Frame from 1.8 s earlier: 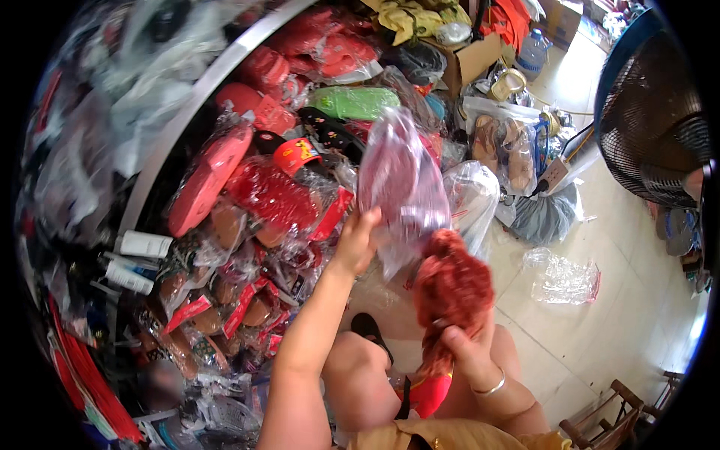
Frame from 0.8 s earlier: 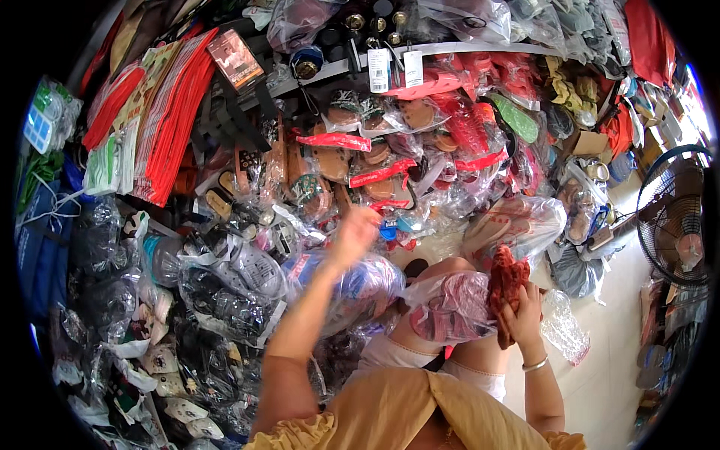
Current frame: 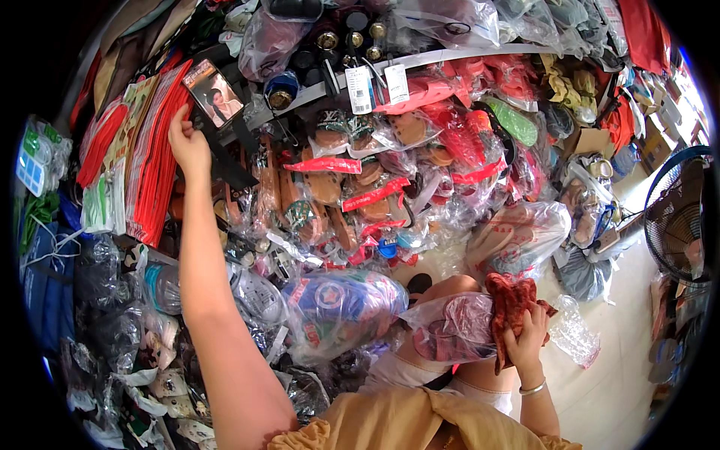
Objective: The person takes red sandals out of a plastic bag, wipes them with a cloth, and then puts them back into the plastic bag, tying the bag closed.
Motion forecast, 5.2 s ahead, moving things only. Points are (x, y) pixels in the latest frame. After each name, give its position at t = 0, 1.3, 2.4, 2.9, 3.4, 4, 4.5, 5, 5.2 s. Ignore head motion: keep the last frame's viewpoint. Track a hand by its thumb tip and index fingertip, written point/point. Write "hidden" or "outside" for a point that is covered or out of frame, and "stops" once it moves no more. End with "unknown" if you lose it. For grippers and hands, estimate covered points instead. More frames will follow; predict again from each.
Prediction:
clear plastic bag: (448, 326) (461, 333) (433, 353) (483, 330) (463, 316) (465, 297) (487, 306) (476, 328) (466, 329)
rust-red cloth: (512, 309) (506, 309) (479, 306) (564, 330) (543, 311) (474, 363) stops
dark red sandal: (457, 317) (464, 328) hidden (484, 320) (462, 326) (475, 285) (491, 294) (472, 293) (465, 293)
dark red sandal: hidden hidden hidden (458, 346) (463, 305) (440, 328) (477, 314) hidden hidden
left hand: (200, 135)/(197, 108) (435, 320)/(438, 308) (428, 323)/(442, 290) (434, 312)/(460, 300) (426, 281)/(432, 271) (416, 279)/(414, 266) (470, 299)/(487, 293) (510, 306)/(519, 304) (512, 307)/(517, 301)
right hand: (510, 330)/(522, 317) (514, 329)/(517, 317) (472, 344)/(477, 325) (565, 332)/(567, 330) (545, 329)/(552, 315) (528, 293)/(528, 273) (499, 318)/(526, 294) (502, 327)/(523, 302) (506, 319)/(523, 298)

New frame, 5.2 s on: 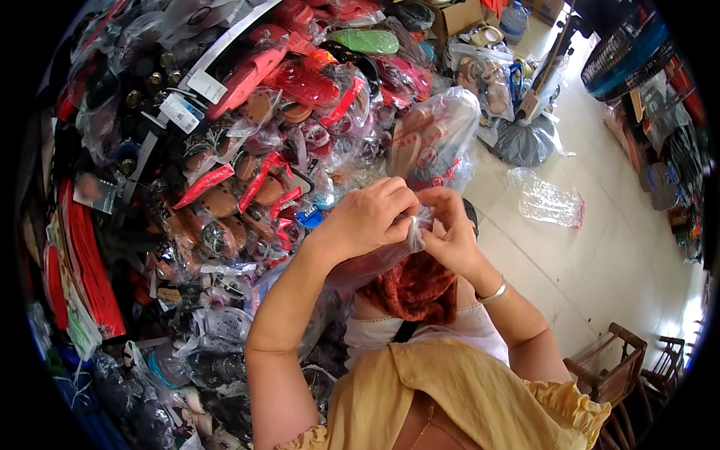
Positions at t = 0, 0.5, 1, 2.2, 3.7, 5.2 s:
clear plastic bag: (371, 263) (345, 243) (345, 238) (357, 240) (358, 241) (363, 241)
dark red sandal: (353, 228) (334, 238) (339, 233) (345, 232) stops
left hand: (406, 217)/(406, 208) (418, 224)/(413, 209) (424, 226)/(421, 215) (425, 233)/(424, 222) (423, 231)/(419, 223) (427, 246)/(420, 238)
right hand: (417, 231)/(422, 200) (425, 225)/(430, 203) (433, 231)/(438, 222) (452, 223)/(460, 216) (442, 228)/(440, 226) (449, 224)/(451, 219)

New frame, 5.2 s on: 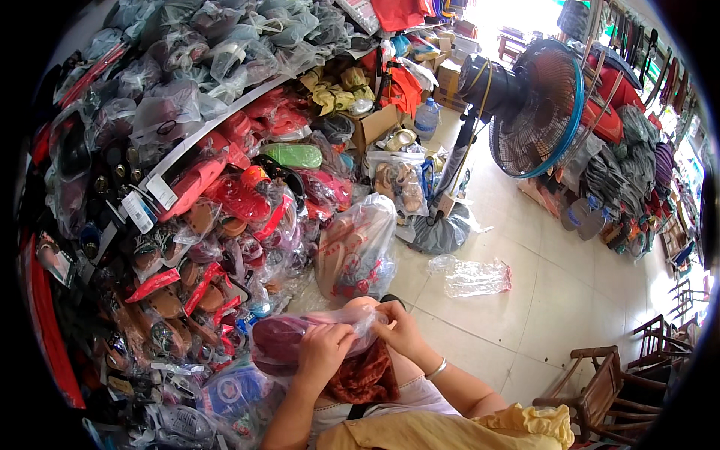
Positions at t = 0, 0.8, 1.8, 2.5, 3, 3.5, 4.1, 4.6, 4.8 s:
clear plastic bag: (304, 340) (300, 342) (305, 338) (322, 339) (329, 329) (297, 341) (274, 352) (277, 371) (269, 370)
dark red sandal: (288, 335) (301, 338) (308, 331) (310, 336) (333, 318) (403, 312) (353, 338) (313, 333) (355, 282)
dark red sandal: (281, 358) (286, 360) (288, 348) (289, 354) (291, 339) (343, 331) (318, 359) (325, 360) (324, 346)
left hand: (360, 338)/(352, 332) (379, 310)/(374, 308) (402, 320)/(395, 315) (251, 341)/(260, 333) (251, 340)/(258, 332) (204, 366)/(204, 360) (287, 361)/(307, 347) (295, 368)/(302, 357) (281, 366)/(287, 353)
right hand: (377, 317)/(379, 313) (389, 322)/(389, 317) (349, 351)/(332, 317) (352, 364)/(336, 326) (367, 357)/(355, 306) (444, 335)/(427, 291) (410, 352)/(372, 300) (338, 357)/(313, 305) (363, 301)/(351, 255)

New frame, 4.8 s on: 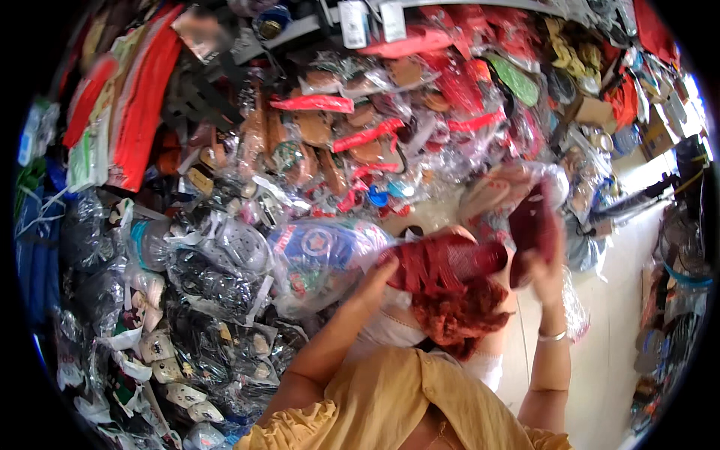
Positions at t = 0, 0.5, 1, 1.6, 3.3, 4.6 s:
clear plastic bag: (380, 252) (387, 282) (388, 286) hidden hidden hidden
dark red sandal: (533, 234) (554, 229) (517, 227) (534, 226) (524, 238) (496, 270)
dark red sandal: (441, 263) (431, 233) (428, 243) (419, 236) (429, 251) (419, 267)
left hand: (398, 256)/(408, 247) (374, 229)/(393, 219) (365, 233)/(393, 223) (345, 242)/(366, 225) (381, 248)/(394, 236) (385, 251)/(395, 248)
right hand: (528, 256)/(546, 208) (585, 242)/(584, 219) (556, 239)/(536, 228) (565, 247)/(559, 229) (561, 248)/(559, 226) (518, 263)/(512, 253)

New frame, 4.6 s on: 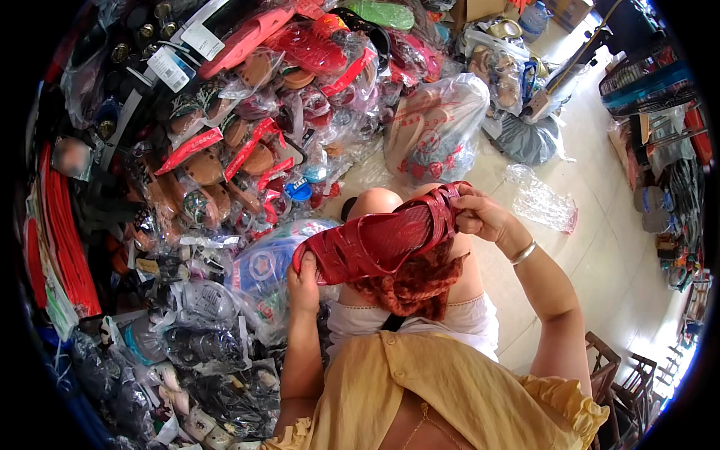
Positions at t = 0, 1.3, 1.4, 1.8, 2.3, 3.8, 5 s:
clear plastic bag: hidden hidden hidden hidden (333, 294) (345, 280) (343, 274)
dark red sandal: (433, 216) (442, 221) (440, 223) (431, 224) (420, 163) (452, 236) (424, 242)
dark red sandal: (354, 247) (370, 241) (365, 243) (356, 259) (397, 242) (385, 233) (368, 233)
left hand: (306, 252)/(318, 243) (326, 240)/(335, 230) (323, 241)/(329, 234) (317, 266)/(324, 256) (396, 281)/(390, 251) (360, 237)/(362, 227) (356, 235)/(369, 228)
right hand: (453, 199)/(444, 191) (476, 183)/(465, 186) (477, 186)/(465, 189) (471, 183)/(460, 185) (444, 191)/(441, 160) outside (446, 281)/(430, 215)

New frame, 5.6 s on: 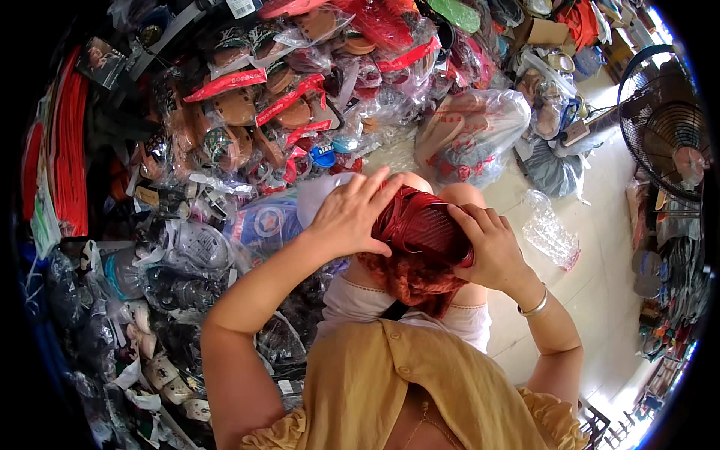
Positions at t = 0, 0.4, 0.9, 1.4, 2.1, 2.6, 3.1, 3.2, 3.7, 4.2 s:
clear plastic bag: (317, 198) (358, 157) (352, 152) (346, 154) (349, 162) hidden hidden hidden hidden hidden
dark red sandal: (399, 215) (411, 214) (403, 205) (400, 210) (386, 210) (384, 208) (386, 204) (383, 204) (387, 202) (387, 200)
left hand: (382, 249)/(394, 174) (402, 241)/(418, 184) (404, 233)/(413, 183) (401, 241)/(412, 183) (376, 244)/(383, 176) (374, 235)/(360, 179) (293, 358)/(288, 345) (288, 318)/(280, 307) (298, 259)/(291, 249) (302, 324)/(298, 314)
right hand: (461, 266)/(454, 207) (470, 261)/(463, 203) (459, 248)/(448, 203) (449, 245)/(448, 215) (459, 256)/(454, 216) (456, 248)/(462, 215) (455, 253)/(459, 214) stops

